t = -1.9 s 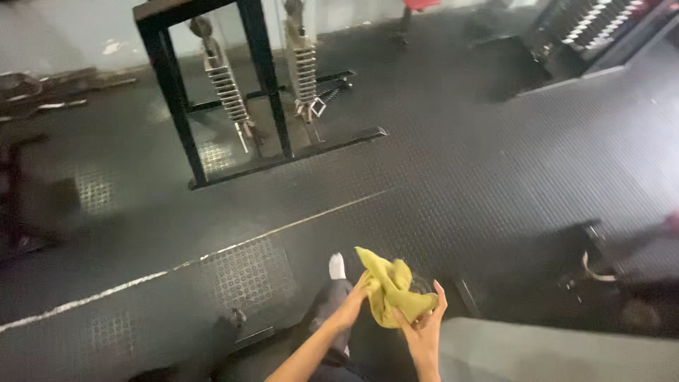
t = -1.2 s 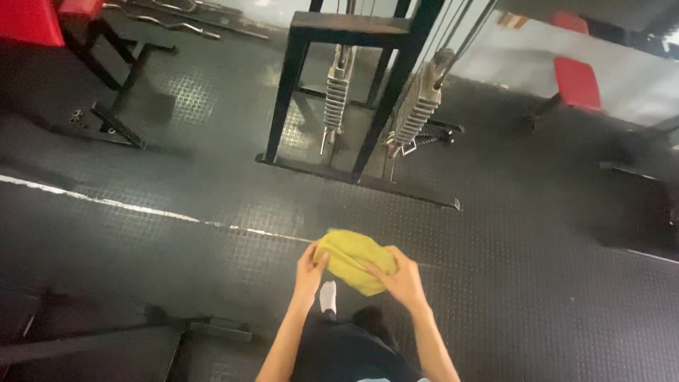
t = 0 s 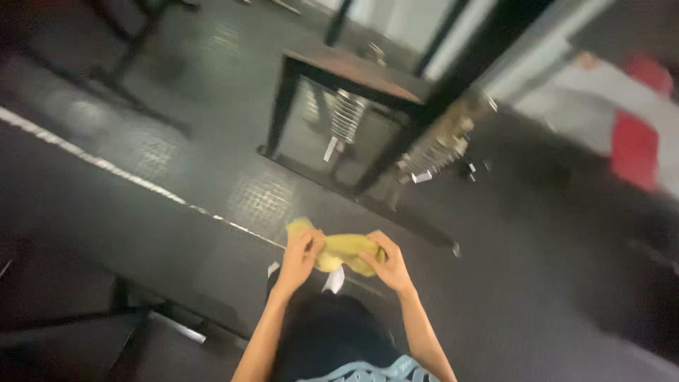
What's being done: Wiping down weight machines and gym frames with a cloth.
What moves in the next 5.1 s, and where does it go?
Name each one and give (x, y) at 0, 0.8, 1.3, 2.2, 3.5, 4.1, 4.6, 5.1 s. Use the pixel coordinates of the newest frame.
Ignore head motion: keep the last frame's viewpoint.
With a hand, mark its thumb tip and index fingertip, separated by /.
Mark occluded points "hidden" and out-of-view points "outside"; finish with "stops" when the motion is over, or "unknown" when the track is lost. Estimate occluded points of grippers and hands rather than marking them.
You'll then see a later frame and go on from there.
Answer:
yellow-green cleaning cloth: (339, 250) (327, 225) (316, 223) (325, 228) (344, 214) (376, 256) (389, 257) (407, 288)
left hand: (323, 240)/(323, 243) (332, 233)/(311, 223) (332, 237)/(309, 227) (309, 249)/(308, 248) (333, 229)/(345, 216) (349, 248)/(368, 244) (374, 246)/(386, 260) (402, 266)/(407, 280)
right hand: (357, 254)/(363, 246) (336, 215)/(332, 212) (328, 226)/(304, 201) (334, 199)/(315, 191) (338, 212)/(355, 203) (367, 240)/(378, 229) (382, 274)/(405, 279) (417, 287)/(427, 284)

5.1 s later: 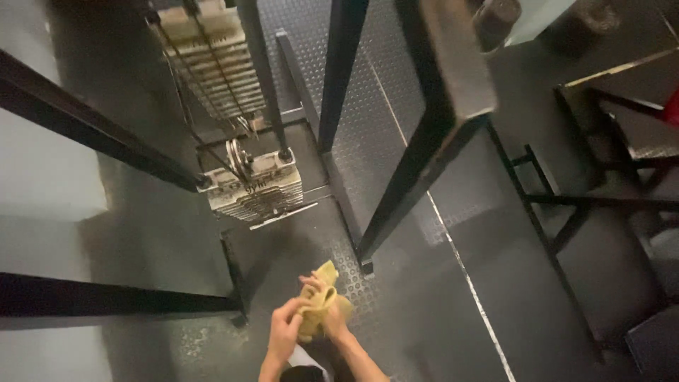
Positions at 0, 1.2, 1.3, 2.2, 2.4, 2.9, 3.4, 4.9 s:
yellow-green cleaning cloth: (321, 302) (300, 265) (286, 286) (251, 300) (244, 319) (239, 260) (190, 226) (169, 205)
left hand: (299, 320)/(312, 307) (295, 271)/(295, 256) (278, 282)/(280, 265) (194, 250)/(184, 229) (178, 299)/(202, 246) (228, 243)/(219, 231) (158, 244)/(165, 232) (107, 229)/(81, 225)
right hand: (315, 295)/(304, 282) (304, 263)/(308, 252) (290, 285)/(289, 288) (255, 279)/(261, 264) (212, 275)/(222, 247) (228, 239)/(230, 213) (209, 230)/(186, 233) (156, 204)/(148, 197)

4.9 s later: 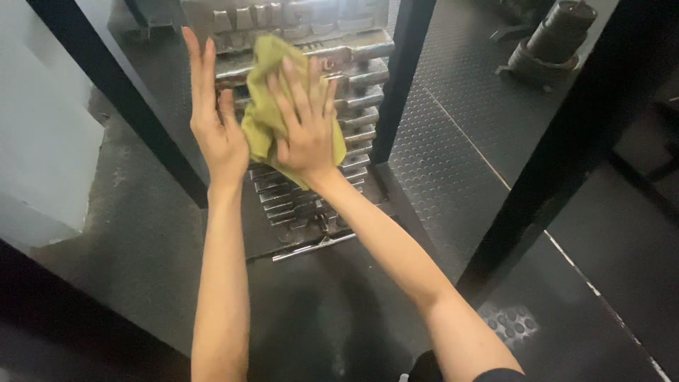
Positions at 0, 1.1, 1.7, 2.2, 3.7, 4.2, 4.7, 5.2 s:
yellow-green cleaning cloth: (286, 106) (232, 97) (277, 106) (260, 151) (303, 93) (311, 67) (298, 79) (292, 137)
left hand: (230, 86)/(213, 48) (176, 94)/(197, 57) (176, 104)/(142, 52) (176, 99)/(185, 54) (256, 110)/(191, 76) (252, 116)/(182, 71) (248, 114)/(190, 79) (229, 116)/(188, 79)
right hand: (270, 113)/(271, 78) (217, 105)/(224, 61) (303, 100)/(283, 68) (254, 152)/(238, 149) (324, 104)/(319, 52) (322, 80)/(292, 65) (260, 82)/(255, 46) (282, 154)/(263, 130)

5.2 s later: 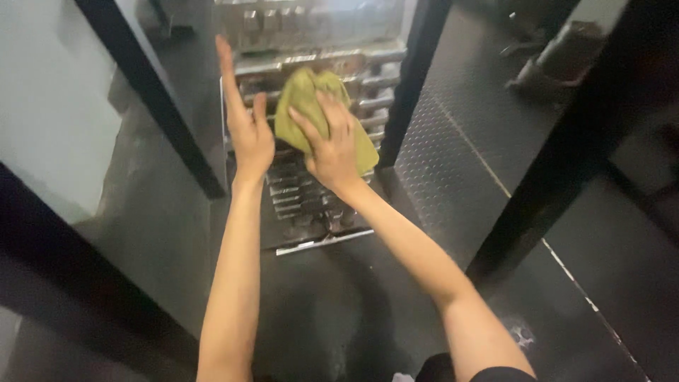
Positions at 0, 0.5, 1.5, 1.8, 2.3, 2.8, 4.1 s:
yellow-green cleaning cloth: (320, 119) (311, 111) (330, 172) (365, 172) (351, 175) (342, 185) (348, 178)
left hand: (266, 93)/(230, 54) (253, 73)/(212, 48) (287, 70)/(289, 49) (356, 157)/(349, 102) (346, 155)/(366, 112) (288, 162)/(324, 124) (336, 143)/(340, 136)
right hand: (308, 135)/(294, 110) (301, 121)/(285, 97) (343, 165)/(337, 123) (381, 150)/(377, 100) (375, 157)/(372, 95) (369, 193)/(365, 174) (371, 152)/(362, 117)

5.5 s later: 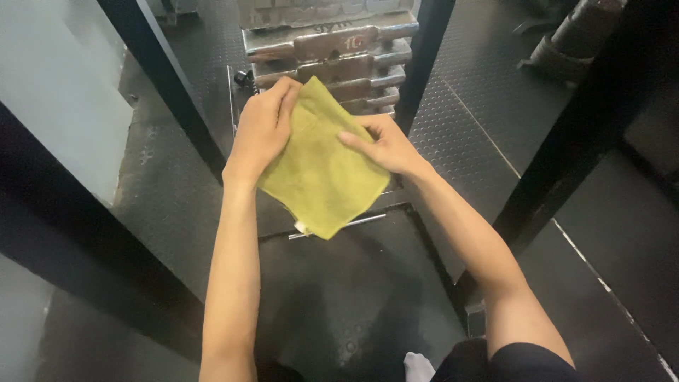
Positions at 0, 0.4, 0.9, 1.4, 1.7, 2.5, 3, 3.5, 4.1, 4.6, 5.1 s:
yellow-green cleaning cloth: (320, 161) (347, 152) (350, 162) (318, 143) (328, 166) (413, 64) (391, 122) (401, 67) (431, 82) (413, 70) (401, 92)
left hand: (291, 94)/(305, 95) (322, 157)/(306, 63) (310, 136)/(333, 113) (311, 107)/(303, 40) (332, 135)/(333, 75) (295, 87)/(276, 55) (298, 86)/(279, 51) (293, 88)/(281, 52) (297, 88)/(284, 51) (293, 89)/(277, 54) (291, 90)/(278, 55)
right hand: (337, 137)/(342, 144) (362, 111)/(355, 114) (354, 138)/(343, 129) (332, 185)/(324, 134) (363, 187)/(360, 91) (391, 95)/(426, 34) (370, 156)/(380, 121) (359, 73)/(400, 31) (418, 96)/(426, 60) (415, 74)/(400, 55) (389, 120)/(395, 82)

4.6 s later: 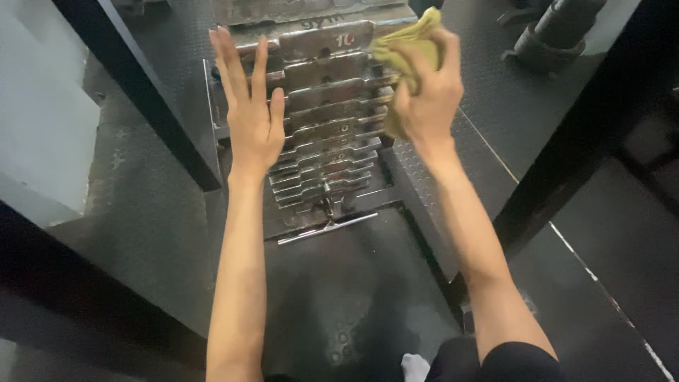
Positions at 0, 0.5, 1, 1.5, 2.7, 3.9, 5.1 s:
yellow-green cleaning cloth: (408, 64) (394, 86) (389, 92) (294, 65) (342, 96) (315, 173) (326, 147)
left hand: (283, 83)/(266, 45) (281, 84)/(267, 47) (280, 80)/(268, 41) (260, 139)/(218, 51) (255, 103)/(245, 46) (258, 97)/(242, 50) (257, 102)/(240, 51)
right hand: (410, 67)/(395, 47) (381, 115)/(388, 75) (375, 123)/(375, 78) (269, 101)/(270, 49) (323, 128)/(307, 95) (325, 167)/(354, 113) (304, 168)/(303, 142)

